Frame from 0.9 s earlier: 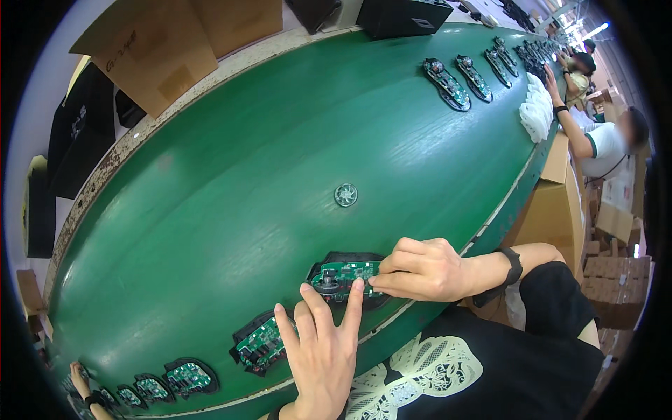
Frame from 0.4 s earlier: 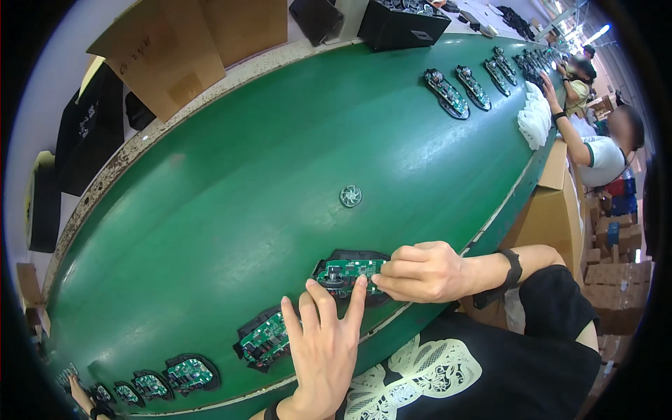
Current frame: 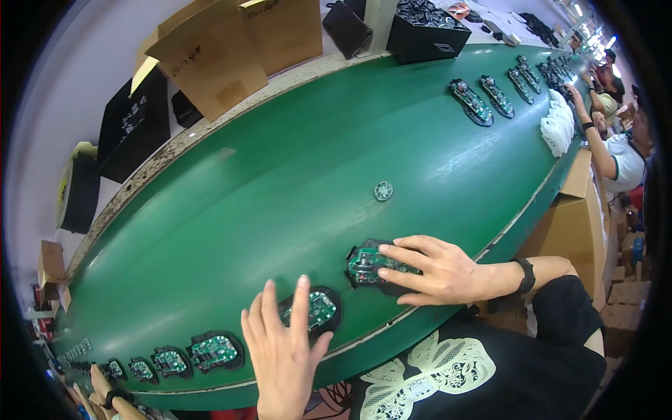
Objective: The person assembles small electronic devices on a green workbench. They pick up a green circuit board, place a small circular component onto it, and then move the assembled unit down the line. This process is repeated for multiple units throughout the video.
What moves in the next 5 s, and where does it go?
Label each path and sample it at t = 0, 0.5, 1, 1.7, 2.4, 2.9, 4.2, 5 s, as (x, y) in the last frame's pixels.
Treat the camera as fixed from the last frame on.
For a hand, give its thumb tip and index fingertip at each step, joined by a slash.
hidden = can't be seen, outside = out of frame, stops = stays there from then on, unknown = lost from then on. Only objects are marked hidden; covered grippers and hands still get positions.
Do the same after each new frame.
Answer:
black mouse base with green circuit board: (382, 267) (408, 247) (421, 133) (444, 124) stops
black mouse base with green circuit board: (310, 312) (310, 307) (340, 300) (361, 278) (368, 275) (370, 276) (376, 268) (390, 263)
small round scroll wheel: (383, 191) (383, 191) (383, 191) (390, 191) (350, 258) hidden hidden hidden
left hand: (319, 340)/(300, 281) (302, 340)/(287, 301) (318, 325)/(323, 285) (329, 314)/(359, 279) (351, 306)/(366, 277) (353, 305)/(369, 275) (336, 303)/(350, 258) (365, 281)/(380, 230)
right hand: (403, 296)/(387, 272) (445, 267)/(440, 256) (442, 163)/(438, 146) (399, 206)/(389, 183) (361, 275)/(355, 251) (373, 265)/(364, 251) (378, 258)/(360, 237) (413, 237)/(402, 220)

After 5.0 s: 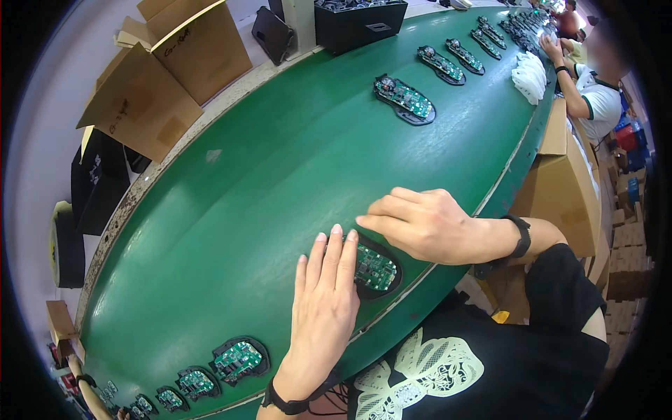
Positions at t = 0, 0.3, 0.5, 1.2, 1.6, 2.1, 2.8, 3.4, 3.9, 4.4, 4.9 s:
black mouse base with green circuit board: (366, 268) (355, 281) (353, 285) (356, 282) (353, 279) (359, 277) (338, 284) (356, 288) (340, 283) (335, 275) (360, 123)
small round scroll wheel: hidden hidden hidden (334, 288) (334, 288) (332, 283) hidden hidden hidden hidden (341, 112)
left hand: (345, 289)/(349, 237) (329, 312)/(348, 273) (331, 325)/(358, 287) (338, 319)/(360, 282) (335, 310)/(359, 275) (328, 307)/(353, 271) (330, 298)/(326, 273) (333, 304)/(333, 283) (327, 294)/(323, 277) (321, 289)/(316, 270) (275, 271)/(246, 235)
right hand: (385, 238)/(369, 223) (391, 277)/(386, 269) (384, 290)/(379, 281) (386, 283)/(383, 279) (388, 281)/(382, 275) (389, 259)/(381, 243) (362, 281)/(352, 269) (359, 292)/(355, 279) (353, 284)/(355, 267) (345, 275)/(346, 259) (363, 121)/(373, 113)

